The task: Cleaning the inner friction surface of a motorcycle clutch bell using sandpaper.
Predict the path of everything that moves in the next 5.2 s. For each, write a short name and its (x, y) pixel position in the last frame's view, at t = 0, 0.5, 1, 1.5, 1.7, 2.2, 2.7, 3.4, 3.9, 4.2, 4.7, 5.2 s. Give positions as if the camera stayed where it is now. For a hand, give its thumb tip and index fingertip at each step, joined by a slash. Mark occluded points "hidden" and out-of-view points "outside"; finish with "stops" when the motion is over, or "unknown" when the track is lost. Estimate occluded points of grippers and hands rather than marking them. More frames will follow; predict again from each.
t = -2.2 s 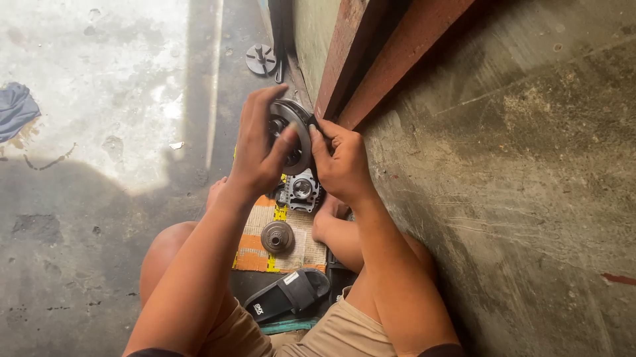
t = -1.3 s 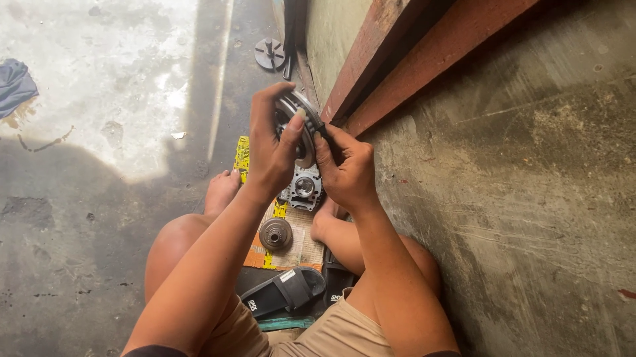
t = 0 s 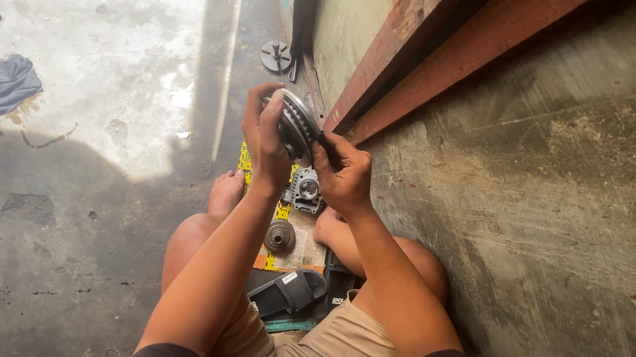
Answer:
round metal clutch assembly: (294, 123) (313, 141) (312, 133) (294, 123) (289, 122) (309, 140) (319, 154) (314, 130) (303, 138) (314, 145) (318, 167) (327, 125)
black piece of sandpaper: (326, 146) (326, 131) (342, 126) (318, 140) (320, 146) (330, 141) (331, 132) (343, 127) (325, 144) (330, 136) (327, 135) (360, 128)
left hand: (278, 97)/(285, 87) (308, 121)/(327, 109) (314, 100)/(297, 75) (276, 97)/(292, 88) (256, 99)/(288, 82) (317, 140)/(320, 105) (329, 146)/(335, 120) (315, 81)/(309, 99) (297, 119)/(305, 99) (319, 140)/(320, 111) (323, 146)/(328, 129) (297, 92)/(316, 116)
right hand: (317, 145)/(309, 139) (323, 146)/(310, 136) (343, 130)/(320, 131) (313, 145)/(310, 124) (313, 151)/(310, 131) (323, 148)/(312, 137) (330, 144)/(314, 138) (341, 132)/(331, 120) (311, 153)/(305, 136) (323, 147)/(310, 137) (326, 142)/(309, 150) (354, 129)/(334, 139)

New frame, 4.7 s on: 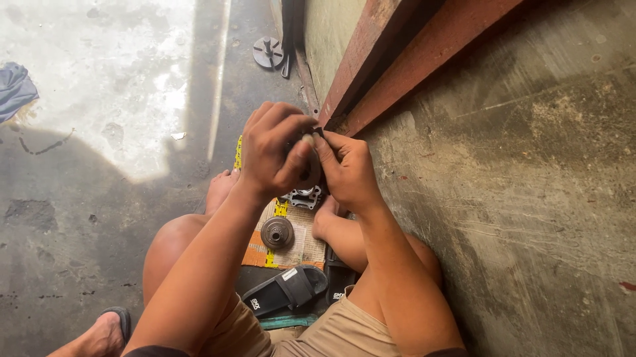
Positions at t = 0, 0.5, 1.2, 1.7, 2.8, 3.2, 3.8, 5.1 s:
round metal clutch assembly: (309, 164) (318, 120) (292, 121) (292, 140) (313, 159) (316, 159) (314, 154) (283, 122)
black piece of sandpaper: (318, 131) (350, 123) (308, 117) (300, 140) (330, 126) (328, 123) (333, 123) (316, 140)
left hand: (312, 142)/(318, 125) (285, 88)/(308, 112) (288, 111)/(294, 90) (288, 112)/(307, 96) (317, 128)/(331, 137) (331, 132)/(343, 132) (322, 139)/(329, 123) (249, 104)/(272, 87)
right hand: (316, 138)/(300, 147) (344, 124)/(325, 135) (299, 147)/(308, 124) (310, 152)/(302, 106) (337, 127)/(327, 124) (331, 127)/(325, 132) (345, 120)/(331, 129) (316, 113)/(305, 123)

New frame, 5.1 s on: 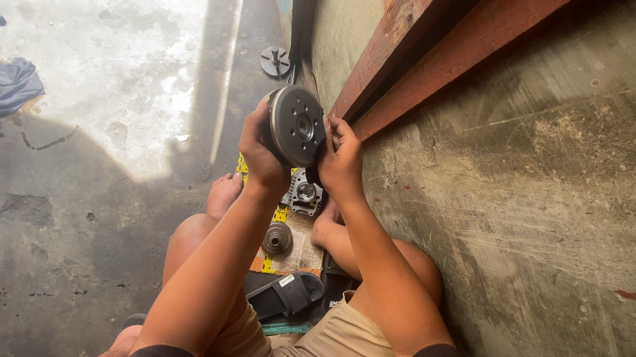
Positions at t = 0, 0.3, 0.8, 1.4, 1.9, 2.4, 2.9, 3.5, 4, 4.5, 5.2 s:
round metal clutch assembly: (294, 126) (306, 131) (316, 150) (295, 145) (298, 133) (317, 135) (314, 134) (307, 134) (323, 146) (324, 117) (302, 121)
black piece of sandpaper: (324, 145) (327, 140) (339, 127) (303, 130) (307, 130) (330, 105) (333, 114) (331, 118) (343, 119) (356, 119) (325, 127)
left hand: (263, 107)/(286, 92) (281, 103)/(304, 97) (301, 117)/(321, 123) (271, 114)/(300, 121) (284, 115)/(293, 96) (334, 156)/(329, 100) (322, 134)/(322, 93) (318, 135)/(310, 91) (333, 154)/(344, 115) (328, 116)/(298, 76) (311, 115)/(300, 78)
right hand: (326, 119)/(314, 128) (341, 118)/(326, 124) (352, 114)/(338, 122) (310, 136)/(296, 108) (308, 149)/(304, 108) (336, 132)/(313, 127) (334, 134)/(312, 112) (328, 142)/(306, 129) (344, 132)/(327, 149) (348, 134)/(332, 124) (311, 151)/(306, 141)

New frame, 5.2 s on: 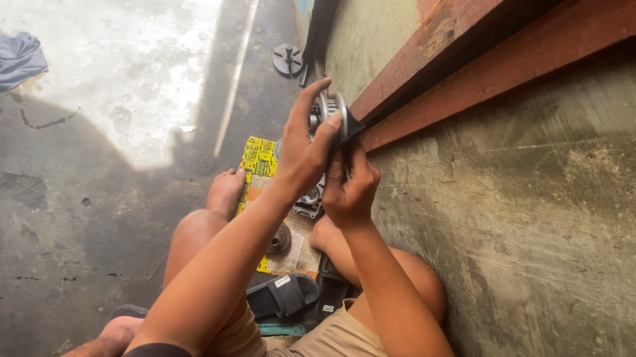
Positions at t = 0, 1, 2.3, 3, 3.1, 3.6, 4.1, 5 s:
round metal clutch assembly: (329, 119) (334, 142) (330, 160) (325, 157) (323, 156) (319, 144) (316, 127) (320, 131)
black piece of sandpaper: (352, 127) (342, 140) (361, 125) (351, 125) (354, 123) (356, 126) (348, 128) (340, 122)
left hand: (340, 114)/(330, 76) (340, 118)/(343, 98) (327, 141)/(347, 131) (327, 130)/(340, 128) (324, 126)/(339, 125) (306, 118)/(326, 107) (290, 108)/(318, 94) (303, 107)/(322, 111)
right hand: (336, 150)/(330, 140) (335, 151)/(340, 116) (369, 126)/(356, 136) (353, 129)/(342, 128) (350, 126)/(344, 127) (348, 118)/(341, 121) (340, 122)/(333, 130) (336, 129)/(340, 107)

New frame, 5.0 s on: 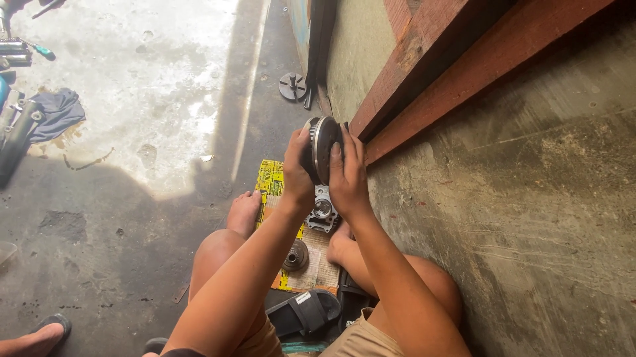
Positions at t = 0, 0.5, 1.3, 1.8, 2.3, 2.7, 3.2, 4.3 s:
round metal clutch assembly: (321, 150) (297, 144) (310, 151) stops
black piece of sandpaper: (339, 140) (312, 140) (326, 160) (330, 150) (341, 143) (329, 152) (328, 147) (321, 149)
left hand: (303, 130)/(321, 131) (279, 119)/(298, 113) (317, 139)/(316, 123) (290, 122)/(310, 114) (292, 123)/(310, 114) (297, 122)/(314, 123) (315, 127)/(315, 124) (297, 121)/(303, 129)
right hand: (335, 147)/(338, 126) (299, 183)/(304, 146) (315, 171)/(329, 137) (339, 158)/(334, 147) (355, 157)/(342, 155) (325, 174)/(331, 146) (324, 166)/(338, 132) (316, 169)/(327, 132)

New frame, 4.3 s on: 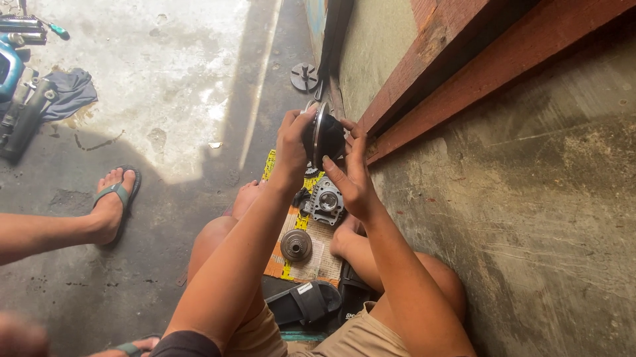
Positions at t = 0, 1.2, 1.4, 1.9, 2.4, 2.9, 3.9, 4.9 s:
round metal clutch assembly: (318, 136) (319, 140) (322, 142) (339, 144) (343, 144) (338, 146) (343, 142) (339, 146)
black piece of sandpaper: (334, 137) (341, 135) (344, 140) (356, 149) (362, 149) (357, 148) (365, 145) (356, 150)
left hand: (309, 107)/(314, 116) (312, 109)/(331, 115) (315, 112)/(332, 118) (352, 133)/(341, 124) (355, 138)/(344, 124) (348, 127)/(346, 129) (359, 141)/(341, 122) (333, 118)/(342, 127)
right hand: (328, 156)/(341, 119) (333, 149)/(340, 127) (333, 149)/(337, 128) (350, 155)/(395, 117) (402, 149)/(409, 113) (356, 174)/(385, 112) (405, 142)/(399, 110) (371, 161)/(385, 116)

